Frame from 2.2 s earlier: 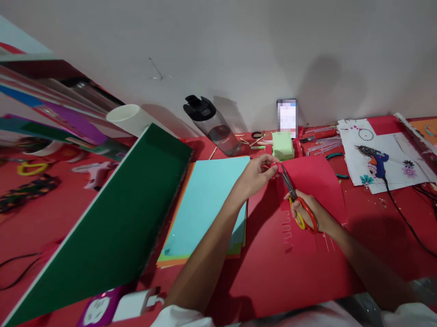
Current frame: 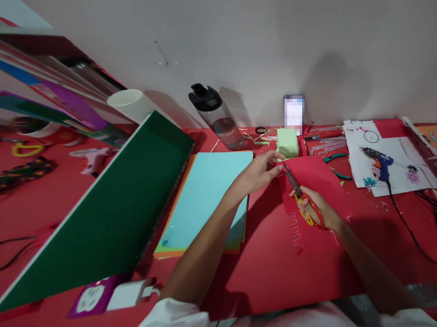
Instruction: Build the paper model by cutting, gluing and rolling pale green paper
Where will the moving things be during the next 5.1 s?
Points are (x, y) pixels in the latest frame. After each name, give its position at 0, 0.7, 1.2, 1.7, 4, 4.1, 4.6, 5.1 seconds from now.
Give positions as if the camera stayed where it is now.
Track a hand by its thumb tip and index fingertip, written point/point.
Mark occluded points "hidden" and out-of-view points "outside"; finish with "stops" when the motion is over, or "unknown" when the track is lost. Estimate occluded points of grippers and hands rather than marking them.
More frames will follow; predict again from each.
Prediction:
red and yellow handled scissors: (299, 193) (299, 193) (300, 193) (300, 193) (301, 194) (302, 195) (296, 200) (296, 209)
red paper sheet with cutouts: (315, 201) (316, 199) (316, 199) (317, 199) (316, 196) (317, 197) (310, 196) (307, 192)
left hand: (285, 168)/(285, 162) (285, 167)/(285, 163) (286, 169)/(286, 165) (288, 169)/(288, 166) (294, 170)/(288, 160) (294, 174)/(288, 162) (277, 152)/(280, 164) (285, 169)/(288, 171)
right hand: (297, 194)/(291, 198) (295, 199)/(292, 199) (295, 202)/(291, 197) (294, 201)/(293, 198) (306, 201)/(291, 198) (305, 202)/(291, 200) (292, 205)/(290, 207) (296, 214)/(290, 218)

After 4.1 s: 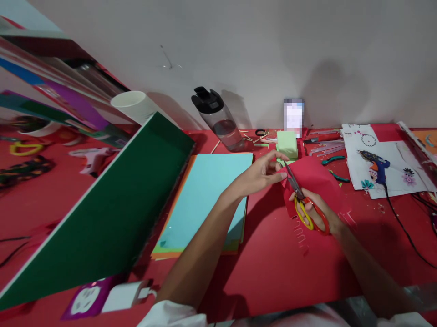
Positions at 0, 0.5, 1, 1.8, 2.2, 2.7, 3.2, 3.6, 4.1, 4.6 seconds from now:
red and yellow handled scissors: (300, 196) (294, 202) (295, 210) (304, 197) (304, 194) (302, 195) stops
red paper sheet with cutouts: (315, 198) (309, 197) (305, 193) (300, 162) (302, 160) stops
left hand: (293, 176)/(287, 164) (276, 154)/(280, 166) (284, 171)/(287, 172) (285, 179)/(292, 149) (289, 178)/(292, 144) (289, 178)/(292, 147) (292, 179)/(297, 148) stops
right hand: (303, 203)/(290, 201) (291, 207)/(288, 209) (294, 215)/(289, 220) (315, 208)/(293, 205) (313, 208)/(293, 199) (316, 210)/(292, 201) (304, 206)/(291, 201) (300, 206)/(289, 200) (309, 211)/(289, 201) (297, 204)/(289, 201)

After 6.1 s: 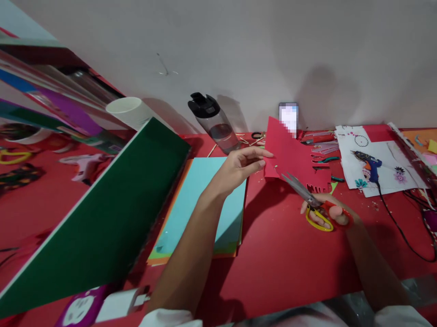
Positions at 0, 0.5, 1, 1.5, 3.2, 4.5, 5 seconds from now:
red and yellow handled scissors: (313, 202) (328, 189) (343, 173) (316, 178) hidden (334, 181) (346, 171)
red paper sheet with cutouts: (292, 158) (277, 157) (241, 208) (249, 225) (307, 196) (314, 215) (304, 212)
left hand: (269, 161)/(273, 157) (249, 158)/(246, 157) (245, 170)/(241, 176) (230, 194)/(230, 191) (277, 159)/(269, 158) (282, 164)/(277, 164) (280, 160)/(272, 166)
right hand: (340, 209)/(301, 212) (354, 194)/(308, 197) (354, 175)/(324, 172) (308, 190)/(307, 178) unknown

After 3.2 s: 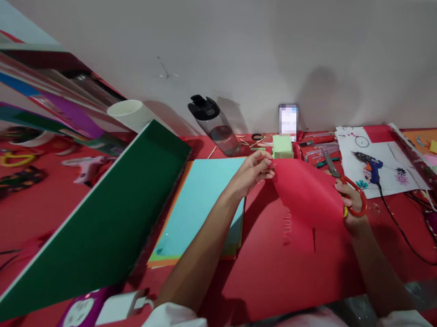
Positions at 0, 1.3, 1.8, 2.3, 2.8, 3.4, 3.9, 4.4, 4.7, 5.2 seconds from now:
red and yellow handled scissors: hidden (335, 182) (347, 172) (352, 170) (339, 191) (319, 195) (311, 193) (325, 209) (329, 202) (325, 196)
red paper sheet with cutouts: (307, 198) (314, 217) (304, 213) (291, 216) (290, 212) (292, 210) (291, 208) (293, 219) stops
left hand: (277, 160)/(269, 160) (282, 165)/(277, 166) (280, 162)/(272, 168) (279, 166)/(276, 172) (286, 168)/(283, 170) (287, 167)/(282, 165) (285, 163)/(279, 165) (297, 173)/(294, 173) (300, 171)/(297, 173) (300, 170)/(296, 170)

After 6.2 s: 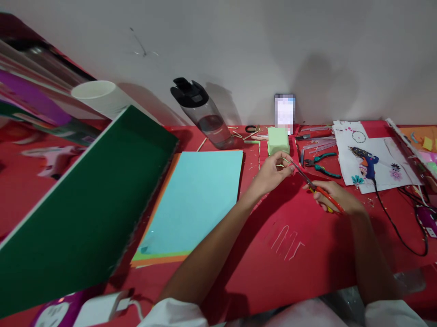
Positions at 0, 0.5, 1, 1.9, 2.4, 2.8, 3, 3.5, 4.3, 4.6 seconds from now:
red and yellow handled scissors: (313, 187) (313, 186) (313, 186) (309, 185) (309, 185) (308, 182) (307, 182) stops
left hand: (295, 168)/(291, 163) (294, 166)/(291, 163) (293, 166)/(289, 160) (293, 165)/(288, 159) stops
right hand: (308, 195)/(304, 193) (307, 195)/(304, 192) (307, 194)/(305, 191) (306, 198)/(301, 189) (305, 195)/(301, 189) (306, 192)/(298, 186) (305, 190)/(296, 185) (301, 187)/(294, 186) (300, 187)/(295, 188) (298, 187)/(294, 189)

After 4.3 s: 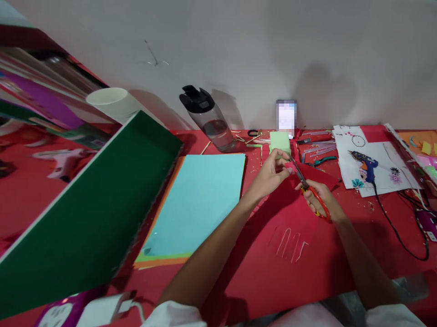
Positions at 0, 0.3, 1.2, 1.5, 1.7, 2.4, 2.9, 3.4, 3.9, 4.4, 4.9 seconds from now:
red and yellow handled scissors: (305, 186) (305, 186) (315, 178) (321, 179) (323, 178) (302, 162) (295, 166) (287, 174) stops
small red paper piece: hidden hidden hidden hidden hidden (281, 162) (281, 154) (273, 153) stops
left hand: (295, 170)/(287, 161) (295, 170)/(287, 161) (302, 183)/(300, 180) (305, 184)/(300, 179) (305, 180)/(296, 184) (281, 156)/(273, 164) (280, 151)/(273, 160) (273, 154)/(269, 162) (273, 155)/(268, 164) (273, 155)/(267, 163) (274, 153)/(270, 160)
right hand: (302, 190)/(296, 191) (299, 190)/(296, 192) (298, 190)/(303, 179) (302, 185)/(309, 176) (304, 181)/(312, 174) (293, 167)/(291, 164) (288, 169)/(288, 172) (279, 179)/(283, 183) (279, 179)/(282, 184) (278, 179)/(281, 182) (280, 179)/(285, 184)

